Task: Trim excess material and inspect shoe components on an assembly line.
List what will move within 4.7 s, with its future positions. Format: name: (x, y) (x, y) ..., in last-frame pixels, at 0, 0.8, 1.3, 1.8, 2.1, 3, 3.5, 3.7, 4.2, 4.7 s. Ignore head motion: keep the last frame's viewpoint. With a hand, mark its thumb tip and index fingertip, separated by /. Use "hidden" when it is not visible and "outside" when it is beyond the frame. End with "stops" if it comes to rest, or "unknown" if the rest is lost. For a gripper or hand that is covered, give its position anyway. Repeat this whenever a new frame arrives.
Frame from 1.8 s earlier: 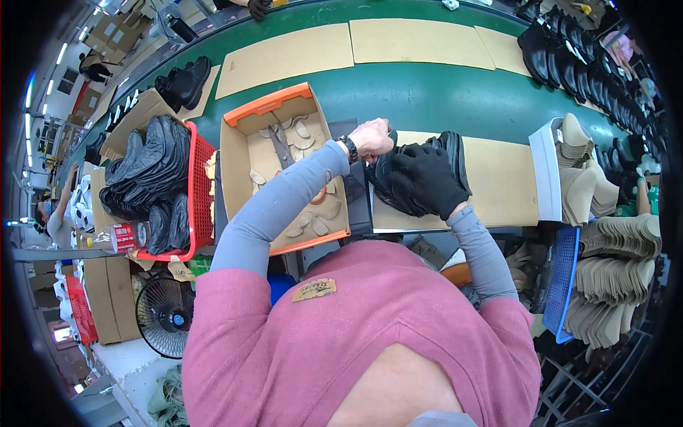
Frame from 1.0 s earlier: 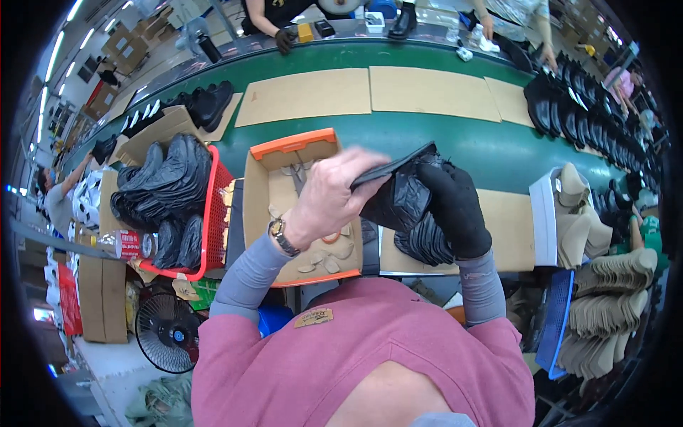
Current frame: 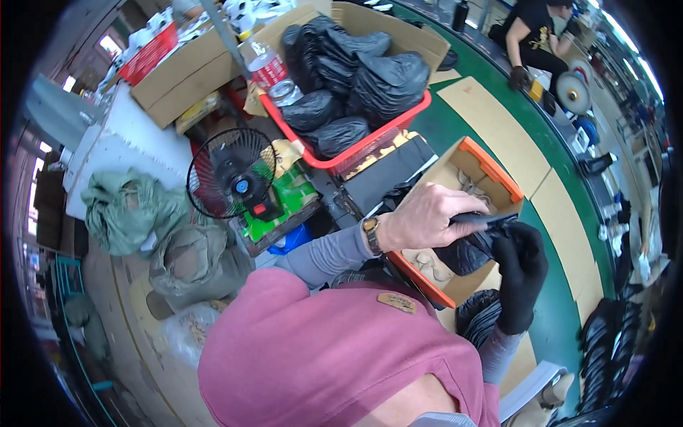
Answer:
beige insole wrapped in black plastic: (475, 237) (450, 200) (454, 245) (447, 237) (435, 212) (426, 179) (431, 194) (429, 197) (429, 187) (431, 203)
orange-handled scissors: (490, 204) (490, 204) (490, 204) (490, 204) (490, 204) (456, 216) (468, 224) (493, 230) (489, 248) (485, 258)
left hand: (479, 229)/(486, 202) (434, 184)/(437, 170) (446, 237)/(451, 224) (430, 221)/(446, 198) (426, 205)/(440, 175) (409, 167)/(414, 149) (420, 179)/(437, 165) (414, 178)/(428, 166) (412, 172)/(427, 160) (415, 183)/(436, 173)
right hand: (501, 242)/(511, 226) (481, 256)/(490, 245) (495, 238)/(501, 225) (473, 239)/(473, 224) (447, 247)/(455, 228) (429, 242)/(447, 232) (451, 261)/(449, 258) (467, 264)/(469, 249) (461, 301)/(463, 274) (457, 313)/(460, 276)

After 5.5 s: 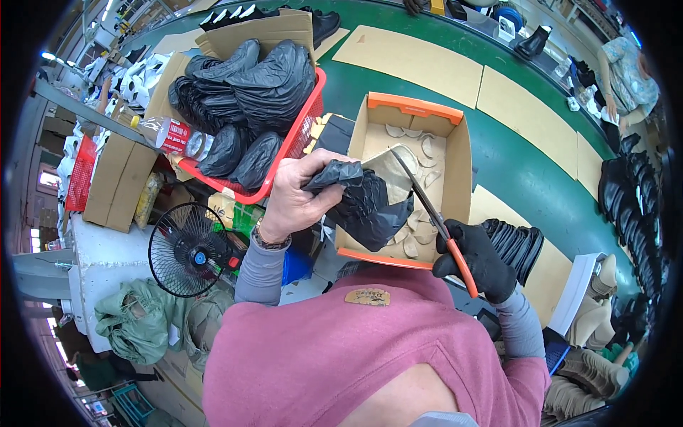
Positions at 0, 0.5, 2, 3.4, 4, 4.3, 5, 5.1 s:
beige insole wrapped in black plastic: (368, 192) (372, 206) (374, 213) (374, 211) (378, 208) (405, 171) (427, 185) (428, 185)
orange-handled scissors: (440, 224) (438, 226) (438, 227) (431, 222) (423, 221) (423, 224) (416, 215) (415, 214)
left hand: (338, 185)/(352, 165) (347, 195)/(362, 175) (348, 199)/(363, 179) (363, 200)/(372, 185) (371, 192)/(377, 179) (376, 171)/(400, 140) (396, 189)/(412, 132) (392, 190)/(403, 132)
right hand: (431, 270)/(444, 250) (433, 279)/(438, 247) (441, 291)/(441, 251) (422, 281)/(421, 235) (422, 264)/(415, 249) (416, 214)/(421, 217) (457, 145)/(450, 138) (476, 126)/(473, 120)

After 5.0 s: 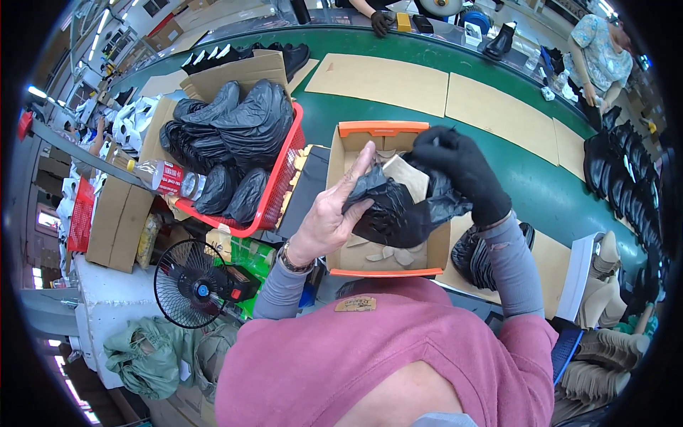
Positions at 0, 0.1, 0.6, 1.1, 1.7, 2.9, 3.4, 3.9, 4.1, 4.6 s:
beige insole wrapped in black plastic: (397, 200) (398, 200) (396, 178) (402, 155) (412, 171) (433, 159) (396, 176) (379, 192) (367, 208) (238, 186)
orange-handled scissors: (398, 225) (396, 224) (389, 214) stops
left hand: (370, 208)/(375, 154) (368, 209)/(369, 155) (356, 202)/(356, 166) (366, 197)/(366, 154) (382, 206)/(366, 150) (379, 202)/(377, 175) (370, 194)/(319, 147) (312, 194)/(279, 156) (357, 237)/(348, 181) (251, 204)/(228, 174)
right hand: (421, 158)/(414, 153) (435, 138)/(432, 133) (512, 139)/(500, 106) (409, 198)/(401, 173) (406, 214)/(416, 165) (429, 195)/(416, 168) (419, 180)/(430, 141) (398, 191)/(394, 160) (376, 188)/(367, 165) (377, 153)/(369, 141)

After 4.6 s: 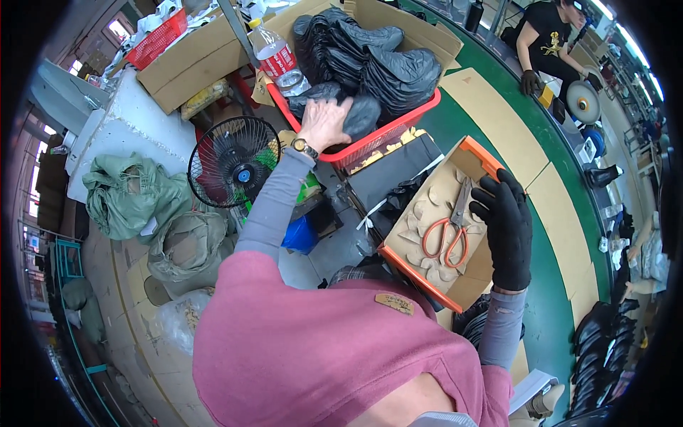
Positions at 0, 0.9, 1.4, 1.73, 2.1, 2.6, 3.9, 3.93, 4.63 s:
beige insole wrapped in black plastic: hidden (519, 345) (502, 344) (507, 353) (491, 359) (499, 361) (512, 239) stops
left hand: (347, 138)/(349, 99) (430, 143)/(445, 111) (500, 310)/(532, 304) (496, 300)/(530, 293) (488, 288)/(522, 279) (489, 276)/(525, 265) (480, 234)/(493, 231) (481, 233)/(494, 230) (478, 254)/(521, 214)
right hand: (503, 189)/(496, 174) (541, 325)/(544, 320) (498, 348)/(499, 341) (497, 353)/(506, 360) (491, 357)/(496, 358) (502, 365)/(515, 366) (498, 252)/(533, 223) (500, 251)/(535, 222) (514, 247)/(526, 232)

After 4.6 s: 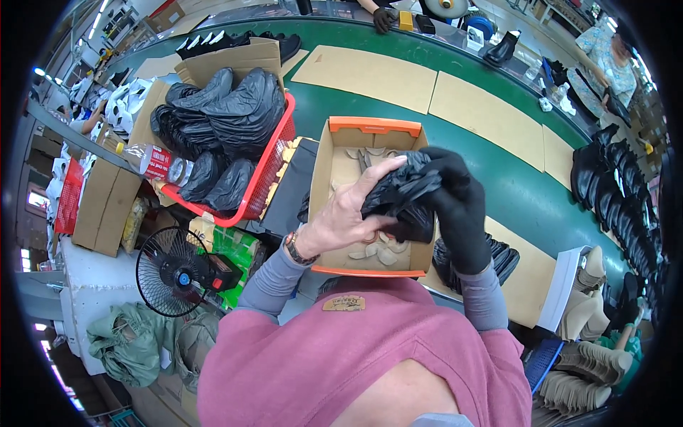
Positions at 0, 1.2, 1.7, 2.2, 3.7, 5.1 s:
orange-handled scissors: (366, 169) (366, 169) (366, 169) (366, 169) (366, 169) (403, 213)
beige insole wrapped in black plastic: (403, 194) (391, 191) (402, 212) (400, 250) (307, 187) (329, 202)
left hand: (390, 221)/(400, 158) (368, 199)/(377, 165) (378, 202)/(375, 185) (367, 244)/(380, 222) (296, 188)/(280, 170) (316, 189)/(316, 175)
right hand: (419, 192)/(421, 169) (420, 206)/(441, 162) (436, 234)/(447, 193) (417, 222)/(406, 217) (388, 172)/(377, 169) (409, 255)/(412, 234)

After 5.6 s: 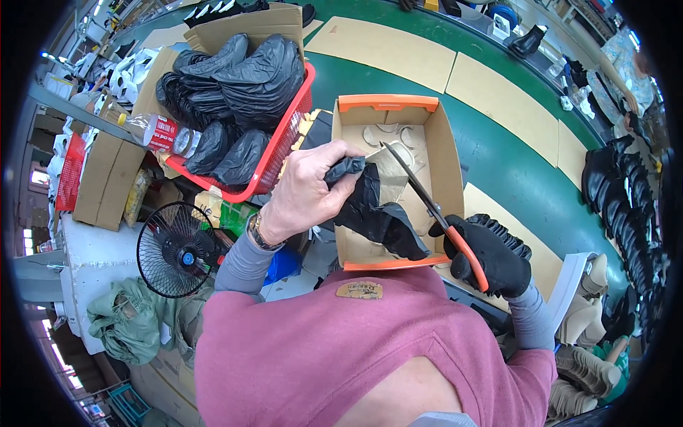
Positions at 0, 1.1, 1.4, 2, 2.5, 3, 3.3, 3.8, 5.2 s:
orange-handled scissors: (438, 217) (437, 230) (437, 227) (433, 231) (432, 230) (427, 228) (426, 224) (427, 222) (407, 227)
beige insole wrapped in black plastic: (371, 192) (377, 207) (379, 208) (371, 213) (370, 216) (367, 217) (371, 216) (373, 207) (387, 169)
left hand: (354, 175)/(357, 159) (362, 191)/(370, 173) (358, 196)/(372, 176) (360, 197)/(366, 177) (357, 201)/(369, 178) (361, 196)/(364, 175) (369, 197)/(372, 180) (367, 179)/(372, 175) (370, 169)/(381, 116)
right hand: (447, 260)/(442, 238) (431, 283)/(431, 240) (428, 273)/(436, 250) (425, 292)/(438, 255) (423, 291)/(435, 255) (412, 278)/(431, 256) (414, 270)/(421, 252) (417, 264)/(405, 248) (463, 157)/(411, 170)

